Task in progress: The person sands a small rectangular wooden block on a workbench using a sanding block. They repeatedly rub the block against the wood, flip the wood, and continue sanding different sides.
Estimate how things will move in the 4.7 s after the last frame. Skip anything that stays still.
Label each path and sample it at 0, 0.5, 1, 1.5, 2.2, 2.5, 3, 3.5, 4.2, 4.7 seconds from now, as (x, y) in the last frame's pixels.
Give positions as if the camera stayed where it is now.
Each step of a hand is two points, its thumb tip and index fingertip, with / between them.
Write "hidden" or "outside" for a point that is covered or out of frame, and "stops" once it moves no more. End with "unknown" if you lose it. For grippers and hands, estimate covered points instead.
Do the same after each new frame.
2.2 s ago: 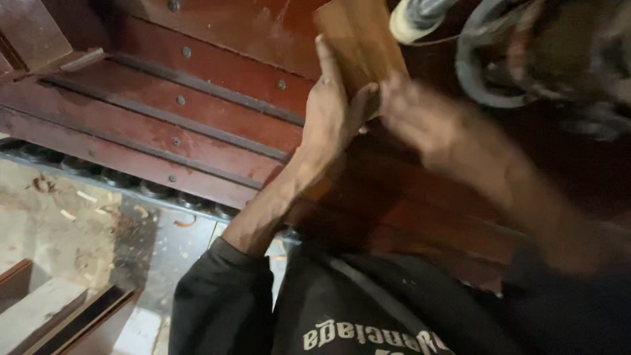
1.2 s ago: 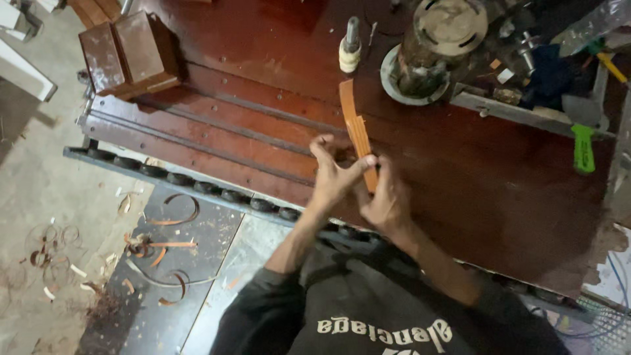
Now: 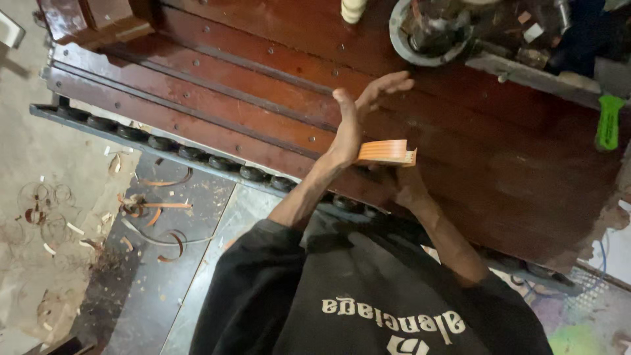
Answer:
brown wooden block with orange edging: (385, 154) (391, 159) (387, 168) (365, 174) (364, 168) (368, 212) (370, 207) (370, 196) (372, 192) (407, 173)
left hand: (338, 99)/(397, 77) (381, 113)/(378, 94) (360, 181)/(367, 154) (400, 197)/(374, 176) (379, 193)/(377, 181) (346, 179)/(338, 186) (348, 181)/(343, 183) (352, 172)/(340, 179) (350, 184)/(343, 162) (273, 172)/(288, 127)
right hand: (380, 174)/(374, 159) (372, 175)/(372, 153) (358, 186)/(371, 159) (356, 191)/(350, 173) (367, 193)/(360, 177) (388, 208)/(373, 186) (383, 199)/(378, 185) (383, 202)/(380, 183) (385, 199)/(382, 186) (398, 185)/(405, 164)

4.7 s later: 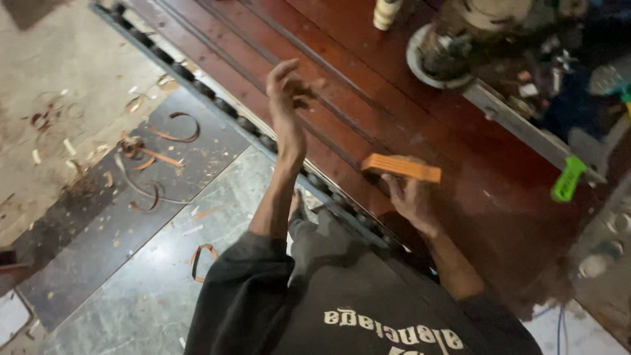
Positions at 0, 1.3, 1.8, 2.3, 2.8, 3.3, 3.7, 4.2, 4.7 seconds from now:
brown wooden block with orange edging: (401, 169) (403, 159) (364, 182) (361, 184) (378, 197) (391, 159) (391, 169) (395, 173) (404, 201)
left hand: (286, 90)/(314, 67) (422, 172)/(429, 112) (352, 152)/(352, 131) (351, 164)/(356, 153) (350, 169)/(321, 130) (372, 119)/(430, 91) (394, 106)/(455, 102) (484, 232)/(510, 166) (397, 198)/(400, 193)
right hand: (389, 177)/(403, 160) (377, 177)/(381, 168) (375, 206)/(379, 168) (371, 215)/(376, 174) (375, 206)/(392, 194) (385, 177)/(391, 161) (393, 174)/(403, 158) (407, 195)/(427, 170) (486, 219)/(493, 166)

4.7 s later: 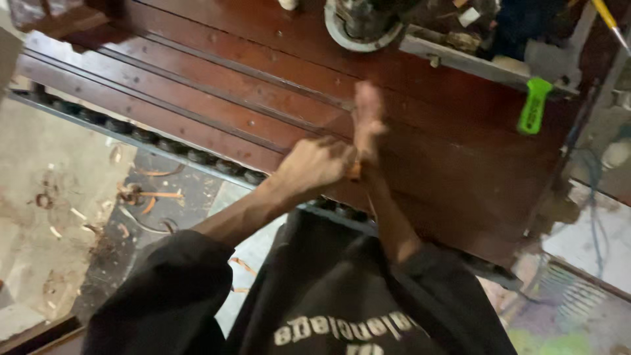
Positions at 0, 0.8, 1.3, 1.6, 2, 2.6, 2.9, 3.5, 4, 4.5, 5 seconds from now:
brown wooden block with orange edging: (345, 169) (319, 151) (293, 138) (318, 143) (306, 140) (329, 150) (276, 111) (293, 107) (280, 123) (291, 116) (292, 113)
green-handled scraper: (538, 89) (538, 89) (538, 89) (538, 89) (538, 89) (538, 89) (538, 89) (453, 161) (411, 178) (338, 155) (304, 136)
left hand: (343, 167)/(344, 161) (311, 155)/(309, 125) (248, 103)/(310, 88) (277, 101)/(306, 80) (401, 209)/(431, 84) (202, 103)/(239, 58) (284, 133)/(276, 91) (286, 120)/(302, 95) (289, 121)/(298, 100) stops
right hand: (417, 152)/(409, 98) (338, 161)/(361, 121) (285, 148)/(288, 126) (292, 160)/(301, 137) (318, 164)/(321, 142) (340, 158)/(350, 138) (410, 115)/(447, 81) (440, 171)/(447, 155) (408, 178)/(413, 161) (337, 170)/(331, 138) (313, 145)/(308, 113)

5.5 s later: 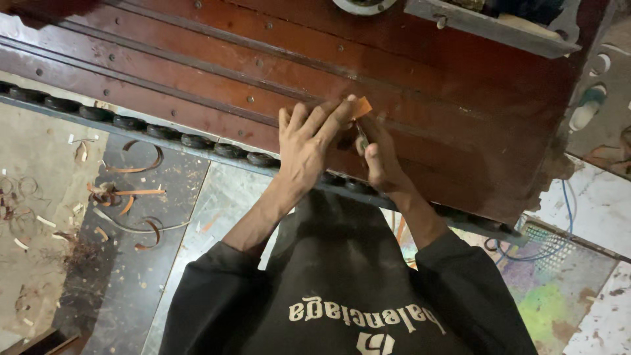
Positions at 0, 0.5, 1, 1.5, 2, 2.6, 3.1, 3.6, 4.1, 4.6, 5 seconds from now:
brown wooden block with orange edging: (345, 116) (324, 112) (320, 113) (368, 122) (366, 136) (383, 177) (340, 144) (322, 147) (286, 145) (275, 106) (258, 114)
green-handled scraper: (363, 140) (360, 137) (357, 135) hidden hidden (497, 113) (520, 147) stops
left hand: (340, 125)/(351, 95) (341, 135)/(345, 104) (342, 129)/(347, 104) (355, 152)/(360, 127) (354, 169)/(359, 149) (342, 180)/(341, 130) (257, 158)/(243, 63) (438, 155)/(434, 75) (410, 104)/(399, 43) (361, 58)/(317, 26) (398, 98)/(378, 12)
right hand: (374, 145)/(353, 103) (371, 141)/(351, 106) (373, 141)/(351, 107) (379, 161)/(359, 134) (380, 173)/(361, 149) (477, 119)/(499, 99) (354, 152)/(368, 133) (348, 167)/(351, 132) (341, 153)/(348, 114) (315, 125)/(323, 94) (312, 131)/(315, 99)

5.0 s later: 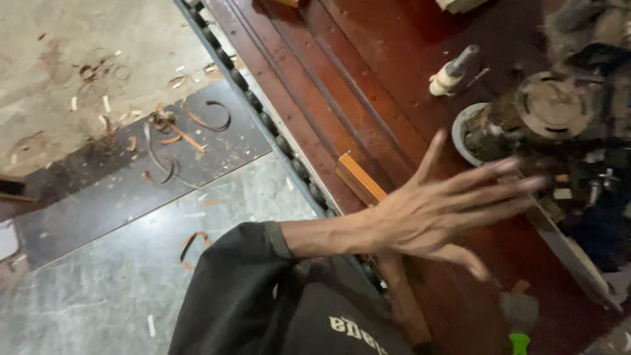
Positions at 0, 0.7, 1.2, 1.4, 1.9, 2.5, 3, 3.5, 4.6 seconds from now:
brown wooden block with orange edging: (367, 185) outside outside stops
cream wooden block: hidden outside outside outside (418, 35) (379, 163) (384, 173) (417, 170) (446, 197)
left hand: (453, 256)/(481, 197) (303, 24)/outside outside outside (419, 21)/outside (358, 114)/(356, 82) (354, 109)/(363, 94) outside (423, 170)/(430, 158)
right hand: (370, 217)/(389, 200) (378, 146)/(380, 139) (370, 146)/(369, 154) (372, 145)/(371, 157) (367, 121)/(400, 103) (402, 119)/(385, 116) (352, 162)/(375, 133) (388, 171)/(418, 153) (426, 184)/(458, 172)

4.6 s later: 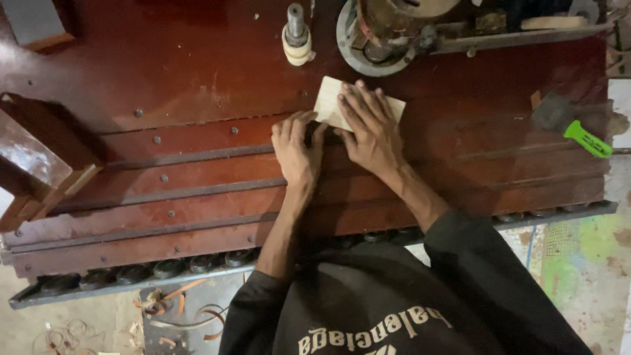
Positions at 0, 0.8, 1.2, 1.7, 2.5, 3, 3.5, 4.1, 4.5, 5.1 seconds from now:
cream wooden block: (359, 107) (371, 118) (367, 120) (299, 90) (243, 93) (217, 54) (259, 104) (310, 165) (309, 170) (286, 171)
left hand: (322, 126)/(313, 115) (297, 90)/(283, 73) (285, 55)/(279, 48) (259, 64)/(256, 44) (254, 124)/(203, 101) (235, 105)/(211, 20) (299, 208)/(273, 141) (176, 234)/(120, 180) (269, 139)/(253, 95) (399, 191)/(354, 113)
right hand: (337, 130)/(341, 95) (347, 139)/(353, 107) (334, 137)/(345, 109) (273, 120)/(270, 97) (292, 123)/(267, 123) (339, 230)/(328, 204) (293, 175)/(284, 153) (284, 190)/(289, 167) (289, 191)/(294, 173) (296, 194)/(306, 169)

